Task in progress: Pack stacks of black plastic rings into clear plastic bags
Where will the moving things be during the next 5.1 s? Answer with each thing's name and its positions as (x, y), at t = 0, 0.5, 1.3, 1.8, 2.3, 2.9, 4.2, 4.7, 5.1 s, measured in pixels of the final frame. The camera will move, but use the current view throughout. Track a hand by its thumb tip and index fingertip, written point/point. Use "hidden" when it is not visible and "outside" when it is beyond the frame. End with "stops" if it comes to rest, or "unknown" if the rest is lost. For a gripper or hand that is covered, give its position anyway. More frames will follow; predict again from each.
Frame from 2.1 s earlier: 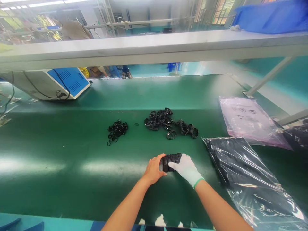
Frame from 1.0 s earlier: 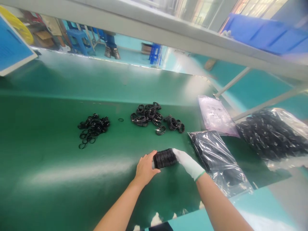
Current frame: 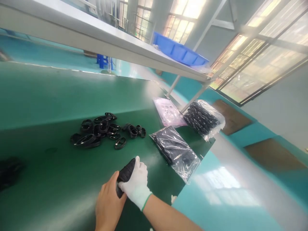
stack of black plastic rings: (126, 175) (210, 195) (197, 179) (192, 177) (187, 169) (189, 170) (182, 170) hidden hidden
clear plastic bag of black rings: (175, 151) (175, 151) (182, 152) (184, 151) (182, 152) (179, 153) (175, 150) stops
left hand: (124, 189)/(119, 172) (192, 184)/(192, 176) (193, 181)/(193, 180) (194, 179)/(193, 180) unknown
right hand: (122, 185)/(140, 158) (209, 200)/(211, 183) (204, 188)/(191, 164) (193, 180)/(190, 161) (187, 172)/(191, 158) (191, 178)/(192, 160) (182, 173)/(185, 159) (192, 168)/(185, 160) (193, 169)/(185, 161)

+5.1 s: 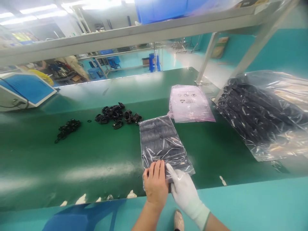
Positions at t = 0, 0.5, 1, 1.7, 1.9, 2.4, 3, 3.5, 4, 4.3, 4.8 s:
clear plastic bag of black rings: (163, 148) (164, 148) (163, 147) (162, 145) (162, 146) (161, 148) (162, 146) (160, 146) (158, 144) stops
left hand: (164, 174)/(165, 162) (151, 189)/(144, 179) (146, 183)/(148, 188) (147, 184)/(149, 187) (147, 184)/(149, 187) (138, 180)/(141, 183) (147, 179)/(151, 175) (153, 161)/(157, 153) (149, 163)/(152, 154) (162, 172)/(164, 163) (159, 173)/(159, 157)
right hand: (177, 183)/(168, 165) (174, 192)/(165, 182) (164, 181)/(161, 175) (155, 181)/(152, 174) (154, 182)/(150, 174) (156, 188)/(152, 178) (165, 185)/(161, 176) (163, 172)/(164, 161) (169, 171)/(168, 162) (175, 176)/(169, 169) (171, 179)/(164, 167)

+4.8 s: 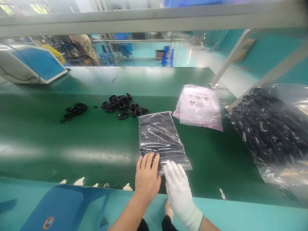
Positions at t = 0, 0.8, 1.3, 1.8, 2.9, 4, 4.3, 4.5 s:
left hand: (158, 172)/(160, 156) (164, 165)/(163, 150) (160, 167)/(160, 151) (157, 169)/(155, 153) (166, 183)/(166, 170) (185, 195)/(186, 179) (173, 197)/(172, 182) (176, 201)/(173, 183)

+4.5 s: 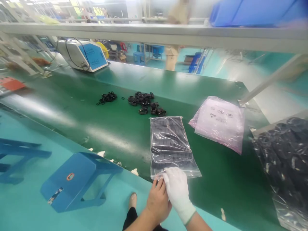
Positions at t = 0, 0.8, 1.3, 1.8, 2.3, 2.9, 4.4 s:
left hand: (173, 198)/(175, 182) (168, 200)/(175, 185) (168, 195)/(173, 183) (173, 196)/(172, 184) (173, 197)/(173, 184) (163, 196)/(167, 188) (151, 172)/(148, 179)
right hand: (168, 176)/(165, 171) (160, 176)/(157, 171) (156, 182)/(151, 179) (160, 165)/(158, 158) (164, 163)/(162, 156) (160, 175)/(158, 163) (196, 169)/(196, 174)

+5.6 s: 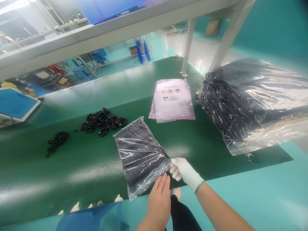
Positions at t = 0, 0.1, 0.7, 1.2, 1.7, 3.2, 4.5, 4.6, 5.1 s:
clear plastic bag of black rings: (141, 157) (141, 157) (142, 157) (141, 156) (140, 156) (138, 154) (137, 153) (135, 153) (134, 148)
left hand: (165, 189)/(170, 177) (164, 191)/(170, 176) (165, 178)/(169, 163) (165, 176)/(168, 163) (153, 156)/(153, 151) (153, 155)/(154, 150) (150, 156)/(153, 149) (149, 154)/(152, 148) (158, 161)/(163, 150)
right hand: (171, 159)/(172, 165) (171, 160)/(172, 165) (170, 162)/(172, 169) (171, 163)/(174, 170) (157, 152)/(163, 153) (158, 151)/(160, 154) (164, 163)/(162, 157) (163, 161)/(162, 157) (164, 160)/(163, 160)

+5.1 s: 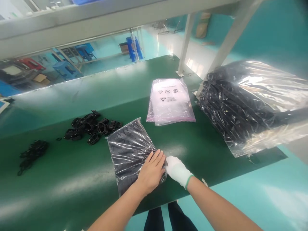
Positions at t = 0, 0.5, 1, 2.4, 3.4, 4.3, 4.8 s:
clear plastic bag of black rings: (133, 157) (138, 159) (138, 164) (144, 167) (136, 163) (138, 160) (139, 159)
left hand: (162, 170)/(166, 158) (152, 186)/(151, 176) (126, 203)/(126, 204) (139, 217)/(140, 226) (158, 154)/(161, 156) (182, 163)/(181, 162) (182, 162)/(181, 161)
right hand: (167, 168)/(166, 168) (170, 171)/(169, 172) (170, 169)/(171, 171) (177, 170)/(179, 167) (174, 160)/(178, 163) (173, 163)/(177, 167) (170, 169)/(173, 175)

